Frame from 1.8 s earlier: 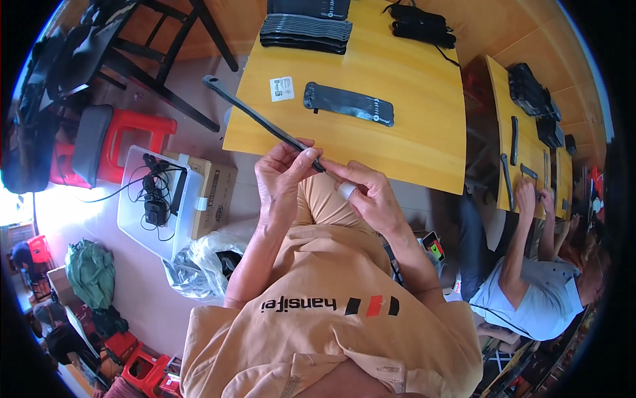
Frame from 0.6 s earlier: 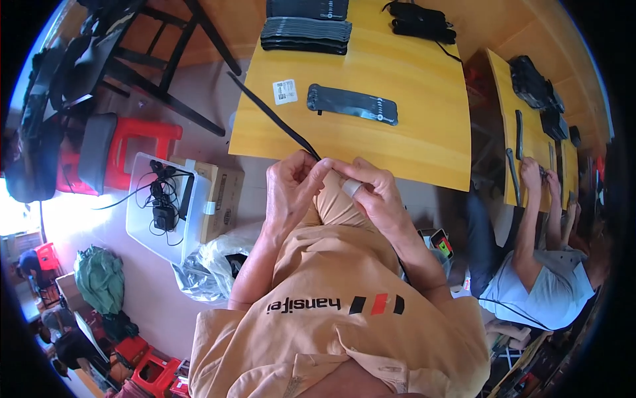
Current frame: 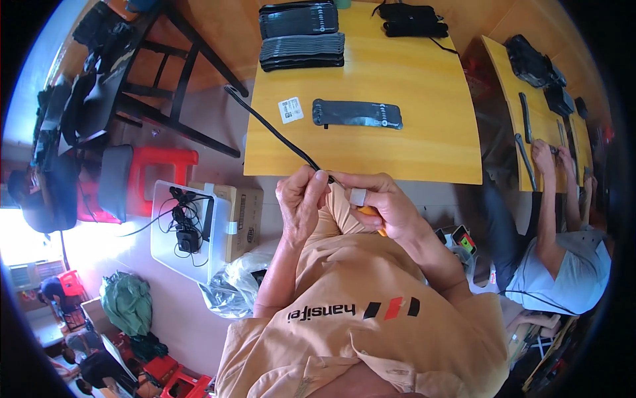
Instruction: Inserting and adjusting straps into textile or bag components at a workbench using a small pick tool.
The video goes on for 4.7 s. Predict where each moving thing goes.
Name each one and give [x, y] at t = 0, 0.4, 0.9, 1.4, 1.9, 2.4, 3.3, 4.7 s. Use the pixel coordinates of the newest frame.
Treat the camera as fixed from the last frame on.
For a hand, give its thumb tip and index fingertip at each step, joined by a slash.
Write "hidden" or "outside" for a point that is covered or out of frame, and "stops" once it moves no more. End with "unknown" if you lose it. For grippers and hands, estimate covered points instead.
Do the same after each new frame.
yellow-handled pick tool: [369, 212] [367, 198] [369, 211] [363, 189] [370, 209] [363, 199] [376, 190] [530, 153]
black strap with white logo: [277, 133] [278, 128] [294, 125] [320, 133] [344, 155] [336, 148] [337, 144] [257, 156]
left hand: [321, 170]/[322, 191] [322, 164]/[322, 186] [323, 165]/[321, 187] [334, 176]/[329, 200] [345, 207]/[334, 229] [349, 196]/[344, 220] [349, 182]/[341, 206] [245, 194]/[243, 212]
right hand: [353, 195]/[334, 173] [352, 194]/[334, 164] [356, 203]/[330, 178] [343, 193]/[350, 194] [355, 223]/[364, 226] [362, 208]/[362, 211] [359, 195]/[360, 198] [520, 135]/[521, 148]

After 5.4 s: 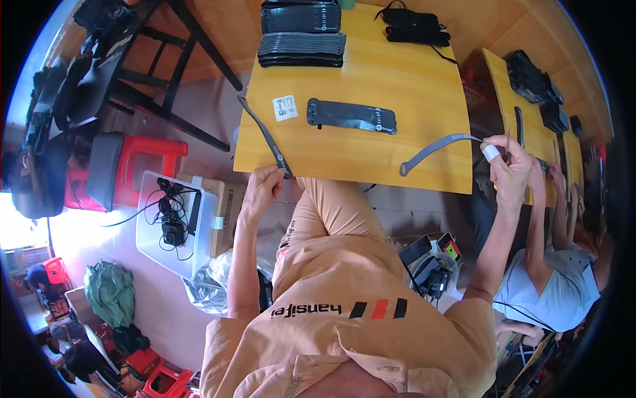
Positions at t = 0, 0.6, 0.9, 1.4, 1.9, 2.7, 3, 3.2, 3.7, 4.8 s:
yellow-handled pick tool: [504, 157] [496, 170] [460, 181] [418, 161] [408, 140] [408, 140] [408, 140] [408, 139] [407, 138] [416, 156]
black strap with white logo: [437, 145] [443, 170] [390, 180] [351, 153] [349, 128] stops
left hand: [281, 168]/[278, 185] [269, 170]/[264, 186] [349, 180]/[345, 148] [310, 159]/[312, 157] [306, 124]/[304, 123] [311, 123]/[306, 125] [311, 122]/[306, 125] [311, 122]/[306, 124] [310, 121]/[306, 125] [268, 157]/[251, 158]
right hand: [486, 146]/[487, 141] [474, 167]/[473, 159] [430, 180]/[425, 164] [399, 155]/[399, 151] [391, 137]/[391, 134] [393, 136]/[393, 133] [394, 136]/[393, 134] [394, 136]/[394, 134] [395, 136]/[395, 134] [404, 153]/[402, 151]

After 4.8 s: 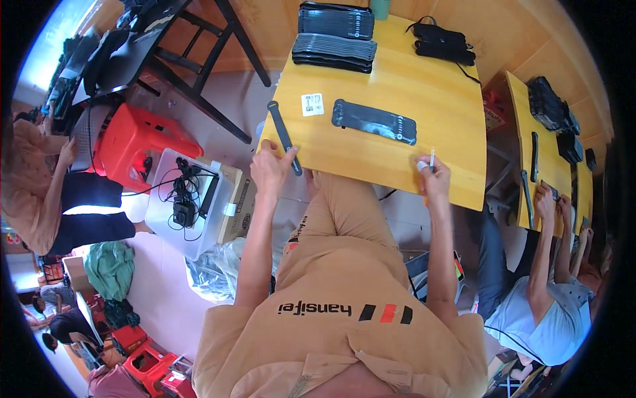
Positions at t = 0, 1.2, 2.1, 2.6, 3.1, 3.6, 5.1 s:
yellow-handled pick tool: [432, 166] [373, 184] [350, 186] [349, 186] [353, 199] [359, 215] [500, 202]
black strap with white logo: [284, 137] [316, 136] [303, 155] [294, 148] [306, 156] [340, 190] [179, 166]
left hand: [291, 148]/[274, 148] [333, 166]/[339, 158] [329, 177]/[325, 192] [324, 178]/[322, 188] [316, 192]/[312, 205] [326, 224]/[317, 233] [141, 185]/[148, 202]
right hand: [421, 162]/[419, 160] [351, 185]/[344, 175] [340, 185]/[336, 175] [337, 179]/[333, 172] [330, 200]/[331, 198] [343, 230]/[345, 236] [533, 167]/[529, 171]

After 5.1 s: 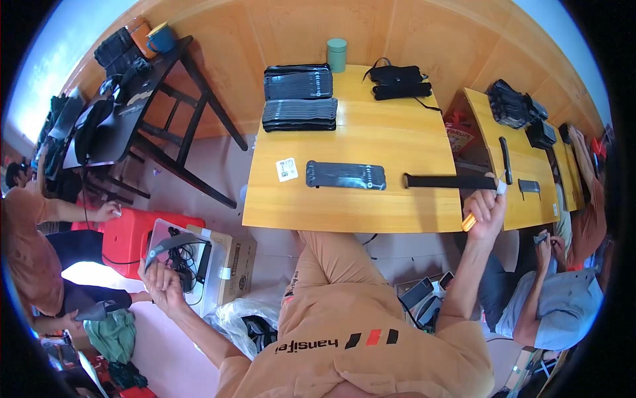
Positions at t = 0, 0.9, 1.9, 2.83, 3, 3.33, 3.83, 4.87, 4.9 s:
yellow-handled pick tool: [470, 219] hidden [346, 172] [401, 211] [401, 202] [398, 199] [399, 193] stops
black strap with white logo: [174, 242] [207, 238] [323, 136] [339, 207] [340, 200] [340, 194] stops
black strap with white logo: [449, 181] [423, 176] stops
left hand: [142, 260]/[150, 275] [184, 246]/[200, 250] [304, 191]/[314, 188] [308, 198]/[310, 195] [307, 192]/[308, 189] [304, 186]/[305, 183] stops
right hand: [496, 176]/[491, 182] [429, 211]/[429, 195] [327, 176]/[323, 183] [380, 209]/[379, 207] [381, 200]/[384, 199] [383, 195]/[383, 194] stops

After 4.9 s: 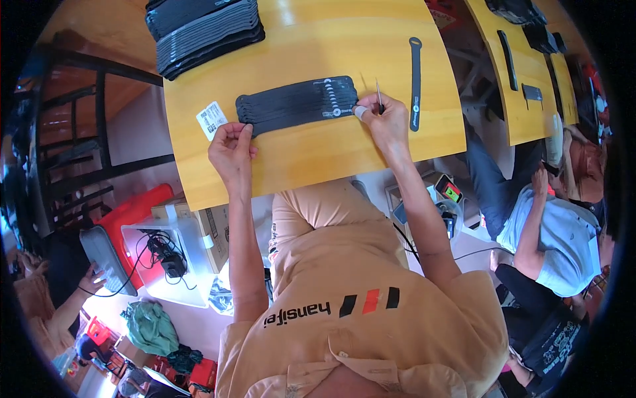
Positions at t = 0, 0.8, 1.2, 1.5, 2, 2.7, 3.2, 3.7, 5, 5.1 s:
yellow-handled pick tool: [380, 107] [385, 102] [428, 96] [426, 108] [384, 181] [388, 123] [381, 108] [380, 107] [382, 111] [399, 99]
black strap with white logo: [415, 84] [415, 84] [406, 72] [408, 94] [309, 205] [306, 146] [308, 125] [311, 124] [322, 136] [340, 146]
left hand: [249, 126]/[246, 128] [247, 121]/[241, 125] [241, 137]/[235, 137] [335, 175]/[333, 165] [289, 173]/[296, 166] [253, 144]/[253, 138] [251, 128]/[247, 128] [251, 127]/[247, 128] [246, 127]/[229, 126] [239, 124]/[222, 120]
right hand: [358, 109]/[361, 107] [376, 102]/[376, 102] [415, 105]/[423, 104] [402, 116]/[405, 109] [363, 190]/[360, 185] [363, 124]/[362, 123] [356, 113]/[358, 110] [356, 112]/[359, 110] [364, 110]/[363, 105] [389, 101]/[388, 91]

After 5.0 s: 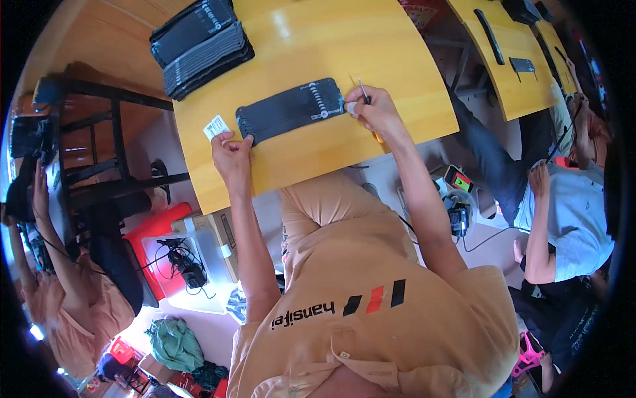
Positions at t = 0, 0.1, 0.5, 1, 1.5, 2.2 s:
yellow-handled pick tool: [370, 105] [385, 92] [351, 44] [349, 39] [362, 50] [362, 50]
left hand: [248, 135]/[234, 136] [242, 133]/[227, 131] [349, 124]/[318, 83] [330, 124]/[293, 83] [302, 135]/[272, 98] [249, 179]/[233, 169]
right hand: [353, 107]/[352, 103] [375, 96]/[374, 86] [362, 56]/[353, 41] [356, 50]/[356, 31] [323, 124]/[324, 85] [376, 211]/[378, 202]

